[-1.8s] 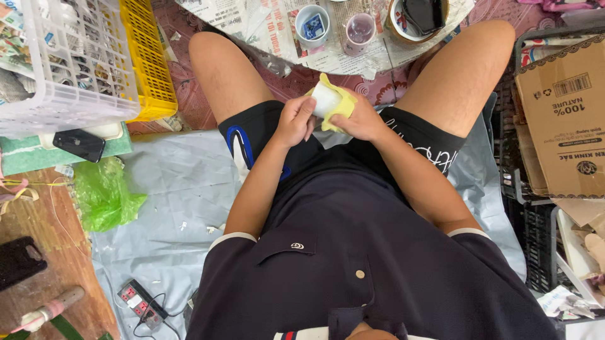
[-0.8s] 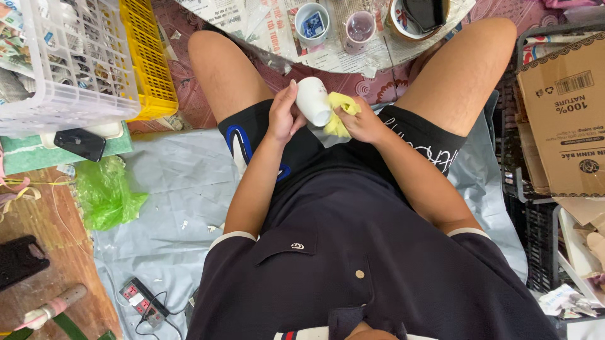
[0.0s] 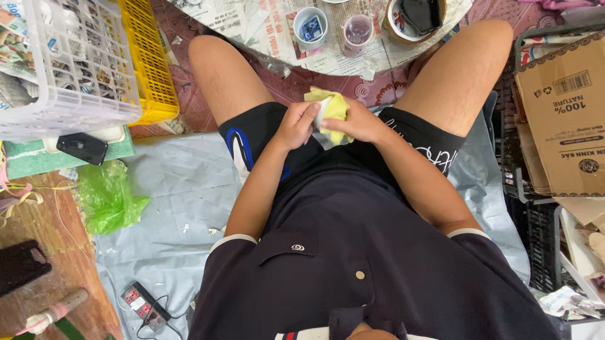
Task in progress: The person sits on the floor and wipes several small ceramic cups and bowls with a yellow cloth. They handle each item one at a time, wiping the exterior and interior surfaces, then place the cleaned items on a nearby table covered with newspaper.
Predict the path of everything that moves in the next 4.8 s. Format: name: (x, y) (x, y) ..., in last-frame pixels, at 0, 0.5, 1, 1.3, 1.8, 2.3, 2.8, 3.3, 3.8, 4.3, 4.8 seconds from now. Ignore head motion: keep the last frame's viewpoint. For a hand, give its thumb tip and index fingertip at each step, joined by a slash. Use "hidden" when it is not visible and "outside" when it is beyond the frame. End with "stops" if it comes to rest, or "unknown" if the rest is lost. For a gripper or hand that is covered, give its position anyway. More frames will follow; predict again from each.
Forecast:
white ceramic cup: (320, 113) (319, 108) (318, 102) (324, 107) (326, 107) (325, 105) (324, 102) (304, 95) (316, 104) (327, 112) (324, 107)
yellow cloth: (333, 110) (325, 96) (329, 102) (334, 106) (338, 107) (340, 112) (343, 114) (332, 101) (342, 107) (350, 88) (324, 83)
left hand: (317, 105)/(327, 113) (326, 107)/(323, 114) (327, 108)/(321, 115) (326, 109)/(321, 116) (320, 106)/(319, 116) (318, 104)/(318, 113) (309, 98)/(319, 106) (277, 86)/(300, 95) (297, 92)/(312, 107) (320, 100)/(318, 109) (313, 97)/(314, 110)
right hand: (324, 124)/(322, 104) (325, 120)/(331, 83) (323, 125)/(329, 97) (323, 132)/(324, 107) (325, 136)/(324, 124) (324, 136)/(324, 122) (320, 131)/(317, 107) (327, 111)/(323, 85) (361, 77)/(347, 80) (395, 69)/(366, 61) (373, 73)/(353, 81)

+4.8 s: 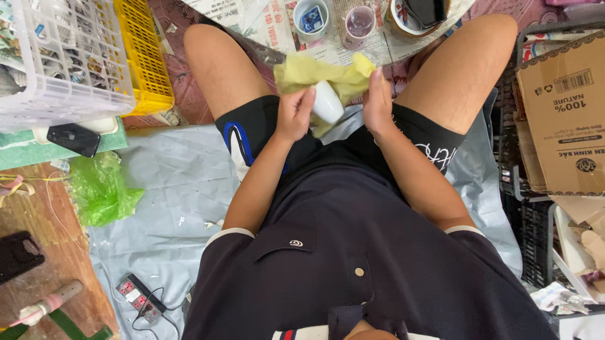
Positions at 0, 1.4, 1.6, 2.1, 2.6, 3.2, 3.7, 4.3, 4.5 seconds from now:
white ceramic cup: (326, 102) hidden hidden hidden (285, 79) outside outside outside outside
yellow cloth: (326, 77) (317, 112) (320, 109) (322, 106) (326, 87) (307, 47) (311, 48) (311, 50) (305, 44)
left hand: (315, 91)/(316, 105) (326, 119)/(328, 107) (324, 114)/(323, 112) (315, 109)/(321, 108) (269, 69)/(287, 84) outside outside outside outside
right hand: (377, 68)/(356, 75) (324, 125)/(322, 96) (324, 121)/(326, 90) (324, 120)/(332, 91) (344, 101)/(334, 84) (328, 46)/(319, 27) (334, 47)/(326, 32) (332, 51)/(324, 36) (328, 48)/(320, 34)

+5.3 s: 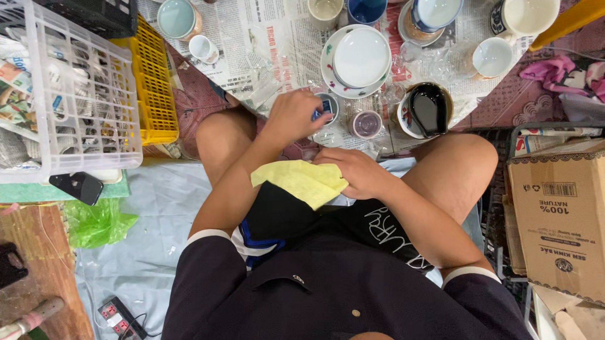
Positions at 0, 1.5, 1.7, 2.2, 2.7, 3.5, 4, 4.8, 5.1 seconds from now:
yellow cloth: (302, 180) (354, 149) (338, 197) (327, 190) (329, 185) (333, 194) (316, 186) (317, 183) (328, 204)
small blue-and-white square dish: (323, 109) (334, 143) (341, 166) hidden hidden hidden hidden hidden hidden
left hand: (329, 118)/(316, 113) (312, 164)/(314, 161) (332, 190)/(331, 186) (327, 194)/(332, 179) (306, 180)/(311, 172) (313, 215)/(323, 197) (285, 185)/(275, 168) (325, 213)/(323, 203) (329, 210)/(328, 191)
right hand: (330, 184)/(313, 167) (385, 171)/(366, 145) (372, 223)/(354, 174) (336, 202)/(346, 189) (345, 189)/(346, 181) (358, 181)/(353, 177) (357, 179)/(352, 176) (337, 186)/(342, 184) (341, 192)/(339, 186)

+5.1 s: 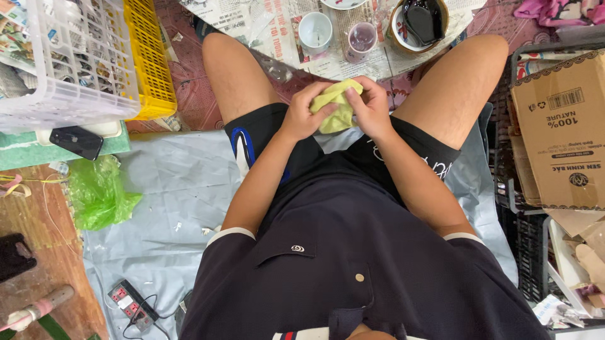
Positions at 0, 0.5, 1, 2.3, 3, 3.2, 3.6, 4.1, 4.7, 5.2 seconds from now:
yellow cloth: (336, 104) (323, 104) (324, 105) (318, 110) (317, 111) (321, 114) (333, 123) (324, 103) (299, 114) (319, 112)
left hand: (337, 105)/(334, 87) (320, 94)/(325, 88) (321, 91)/(326, 94) (318, 101)/(326, 91) (313, 95)/(325, 92) (323, 104)/(329, 91) (334, 117)/(337, 98) (322, 90)/(331, 84) (319, 100)/(322, 85) (333, 112)/(329, 91)
right hand: (347, 90)/(343, 86) (339, 97)/(336, 93) (341, 94)/(339, 97) (342, 89)/(337, 92) (336, 103)/(330, 91) (341, 102)/(336, 89) (349, 88)/(337, 94) (343, 106)/(335, 90) (334, 113)/(326, 92) (329, 113)/(334, 99)

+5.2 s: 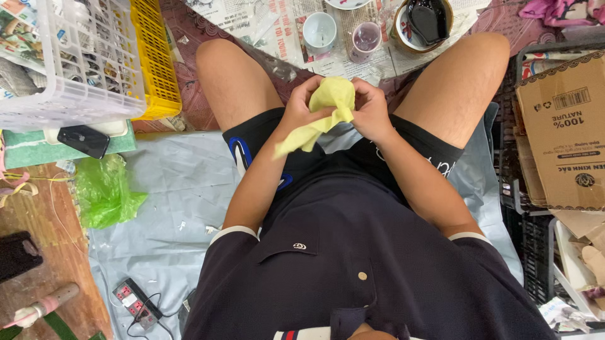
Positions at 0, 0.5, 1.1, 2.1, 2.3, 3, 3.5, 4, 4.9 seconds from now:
left hand: (337, 109)/(333, 87) (322, 86)/(330, 75) (335, 107)/(336, 87) (327, 91)/(336, 84) (328, 95)/(336, 84) (343, 119)/(343, 101) (330, 100)/(332, 78) (332, 108)/(335, 80) (334, 111)/(333, 98)
right hand: (334, 110)/(339, 95) (349, 92)/(337, 91) (346, 96)/(342, 92) (348, 96)/(336, 88) (352, 92)/(339, 86) (351, 83)/(343, 95) (346, 94)/(336, 81) (345, 104)/(338, 90) (352, 87)/(340, 90)

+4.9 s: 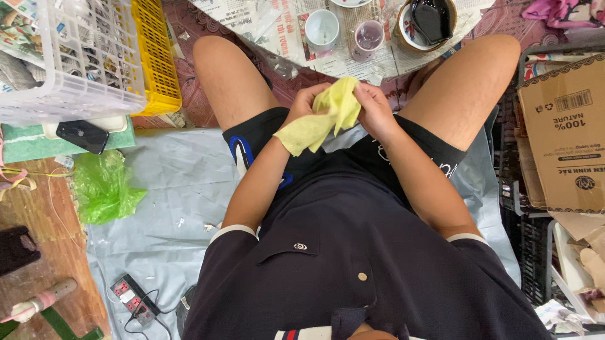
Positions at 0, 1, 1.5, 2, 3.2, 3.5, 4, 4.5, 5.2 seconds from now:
left hand: (338, 113)/(338, 100) (340, 105)/(335, 71) (335, 101)/(339, 83) (327, 93)/(333, 84) (332, 109)/(338, 94) (328, 108)/(335, 86) (343, 127)/(343, 95) (344, 118)/(342, 88) (334, 108)/(336, 94)
right hand: (356, 89)/(344, 92) (349, 99)/(343, 89) (338, 116)/(338, 99) (348, 94)/(341, 89) (341, 112)/(338, 95) (336, 113)/(337, 92) (348, 93)/(345, 102) (346, 96)/(343, 99) (349, 107)/(341, 93)

